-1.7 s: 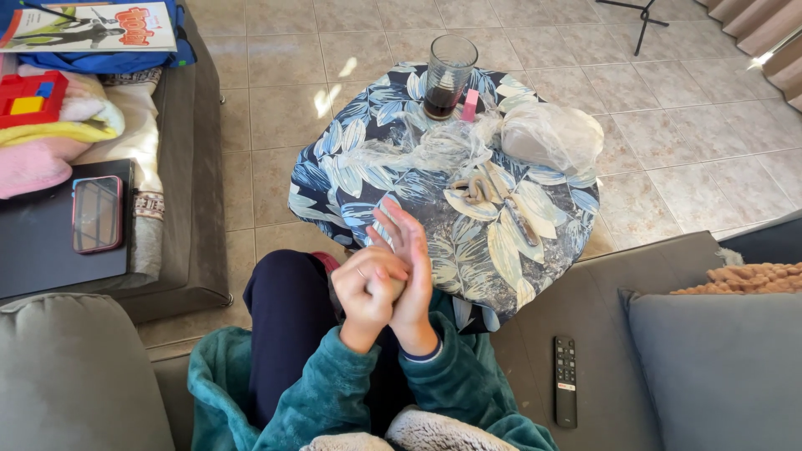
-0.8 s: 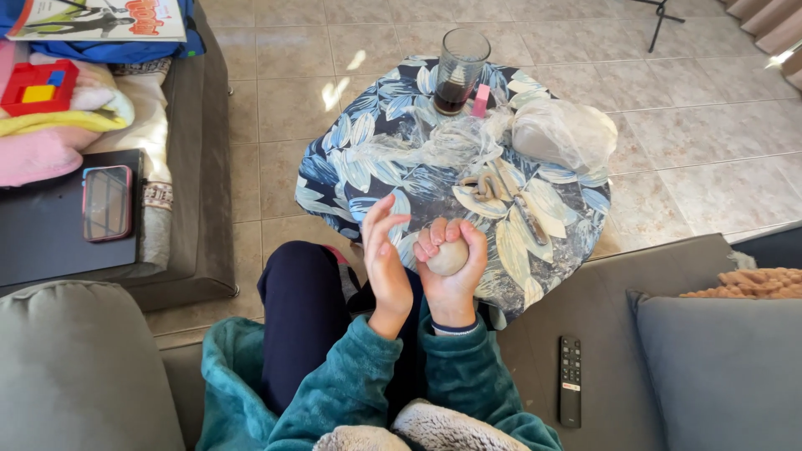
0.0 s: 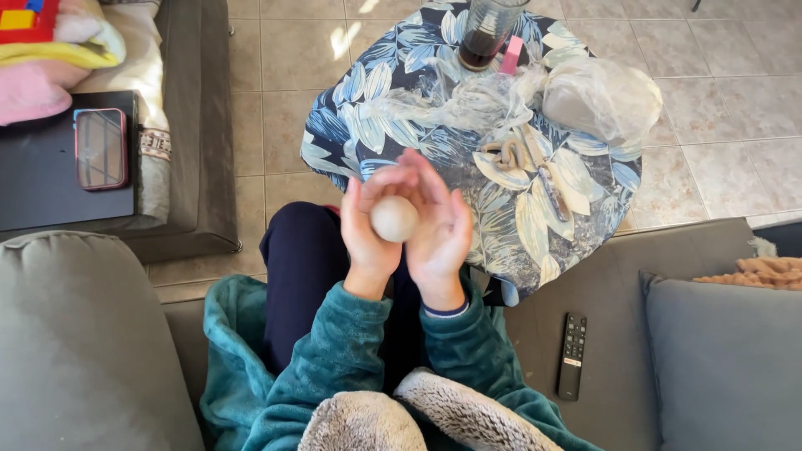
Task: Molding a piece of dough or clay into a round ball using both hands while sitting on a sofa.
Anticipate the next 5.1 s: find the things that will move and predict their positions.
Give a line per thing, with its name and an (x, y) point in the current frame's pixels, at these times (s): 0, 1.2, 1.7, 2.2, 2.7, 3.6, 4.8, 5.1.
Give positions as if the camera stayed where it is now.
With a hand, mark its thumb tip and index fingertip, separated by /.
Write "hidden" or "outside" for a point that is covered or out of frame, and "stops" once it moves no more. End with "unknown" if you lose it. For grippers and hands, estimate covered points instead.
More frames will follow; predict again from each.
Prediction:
pale gray clay ball: (393, 218) (437, 228) (437, 229) (436, 227) (401, 207) (392, 198) stops
left hand: (347, 180)/(387, 188) (446, 218)/(447, 197) (444, 220)/(445, 199) (444, 219)/(445, 198) (379, 191)/(393, 165) (397, 194)/(393, 171) (384, 188)/(372, 146) (385, 189)/(380, 152)
right hand: (466, 190)/(420, 153) (457, 202)/(441, 200) (455, 204)/(443, 202) (455, 202)/(442, 200) (469, 221)/(458, 179) (419, 196)/(423, 162) (398, 214)/(404, 175) (399, 215)/(404, 176)

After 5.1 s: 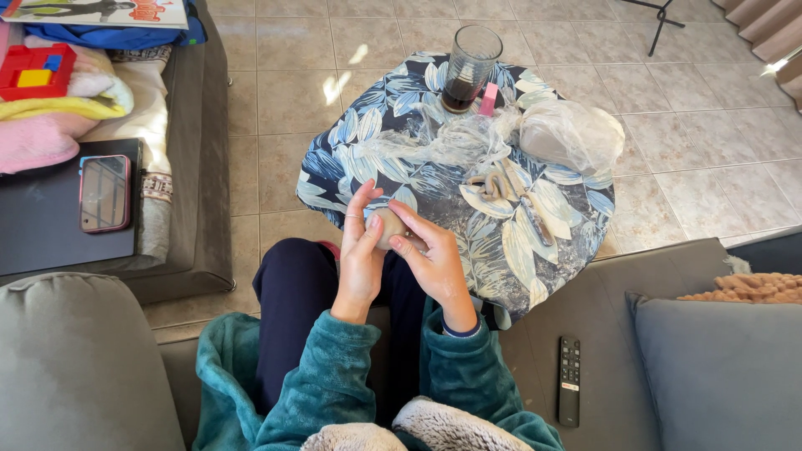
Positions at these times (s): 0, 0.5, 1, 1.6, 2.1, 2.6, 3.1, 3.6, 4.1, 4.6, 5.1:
pale gray clay ball: (386, 228) (382, 229) (380, 228) (382, 229) (383, 228) (385, 226) (385, 231) (376, 241) (365, 236) (358, 239) (348, 237)
left hand: (376, 216)/(371, 181) (371, 216)/(372, 186) (362, 213)/(369, 189) (374, 218)/(371, 200) (385, 223)/(375, 205) (380, 224)/(378, 190) (371, 222)/(372, 181) (361, 214)/(374, 196) (347, 213)/(357, 196) (339, 214)/(344, 185) (327, 215)/(326, 189)
right hand: (390, 240)/(394, 203) (393, 242)/(393, 203) (393, 238)/(399, 190) (384, 240)/(389, 202) (397, 235)/(390, 201) (385, 242)/(387, 202) (384, 248)/(387, 206) (372, 264)/(373, 225) (362, 252)/(367, 229) (355, 258)/(355, 222) (351, 253)/(355, 232)

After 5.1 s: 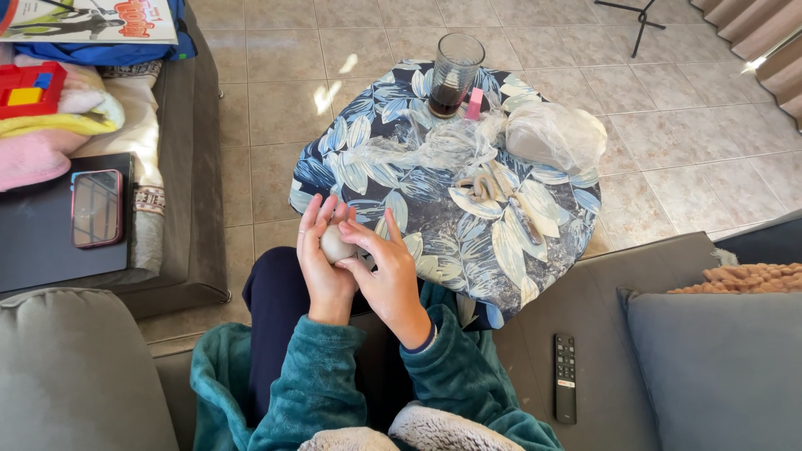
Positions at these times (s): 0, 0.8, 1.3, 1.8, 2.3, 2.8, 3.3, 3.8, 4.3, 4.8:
pale gray clay ball: (340, 243) (345, 243) (339, 243) (360, 254) (347, 248) (341, 247) (340, 249) (337, 246) (352, 241) (342, 246)
left hand: (319, 222)/(317, 196) (322, 224)/(331, 204) (313, 221)/(326, 210) (336, 216)/(374, 218) (335, 218)/(355, 201) (322, 219)/(337, 197) (323, 222)/(335, 199) (320, 226)/(322, 204) (331, 222)/(333, 185) (322, 226)/(333, 207)
right hand: (343, 258)/(346, 238) (348, 261)/(341, 226) (345, 256)/(340, 234) (361, 263)/(356, 243) (349, 264)/(348, 223) (347, 255)/(348, 241) (345, 262)/(341, 236) (345, 255)/(352, 232) (362, 248)/(367, 220) (373, 240)/(375, 223)

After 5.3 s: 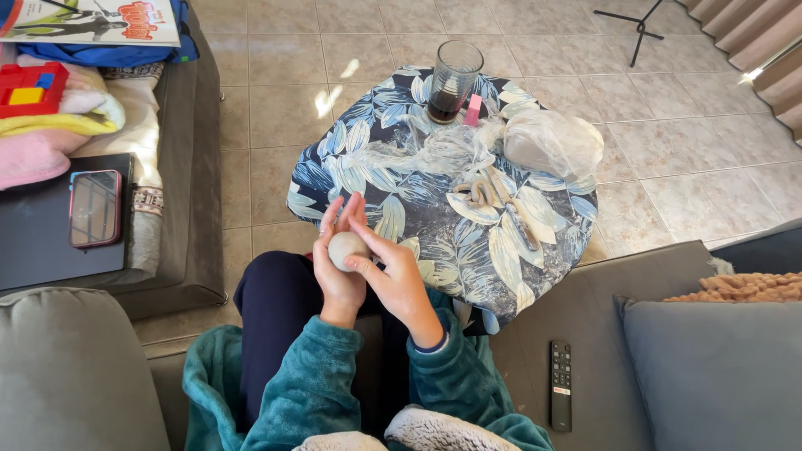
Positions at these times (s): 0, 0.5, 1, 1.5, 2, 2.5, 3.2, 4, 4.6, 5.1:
left hand: (325, 231)/(338, 199) (315, 215)/(339, 190) (334, 223)/(364, 216) (305, 230)/(322, 235) (326, 228)/(337, 201) (314, 211)/(353, 191) (334, 231)/(337, 206) (333, 232)/(336, 207) (328, 216)/(348, 194) (325, 220)/(343, 199)
right hand: (348, 262)/(353, 220) (358, 262)/(358, 227) (353, 259)/(358, 236) (343, 254)/(347, 216) (356, 262)/(359, 220) (375, 260)/(371, 221) (349, 288)/(348, 229) (361, 263)/(354, 226) (364, 256)/(366, 224) (355, 263)/(361, 206)

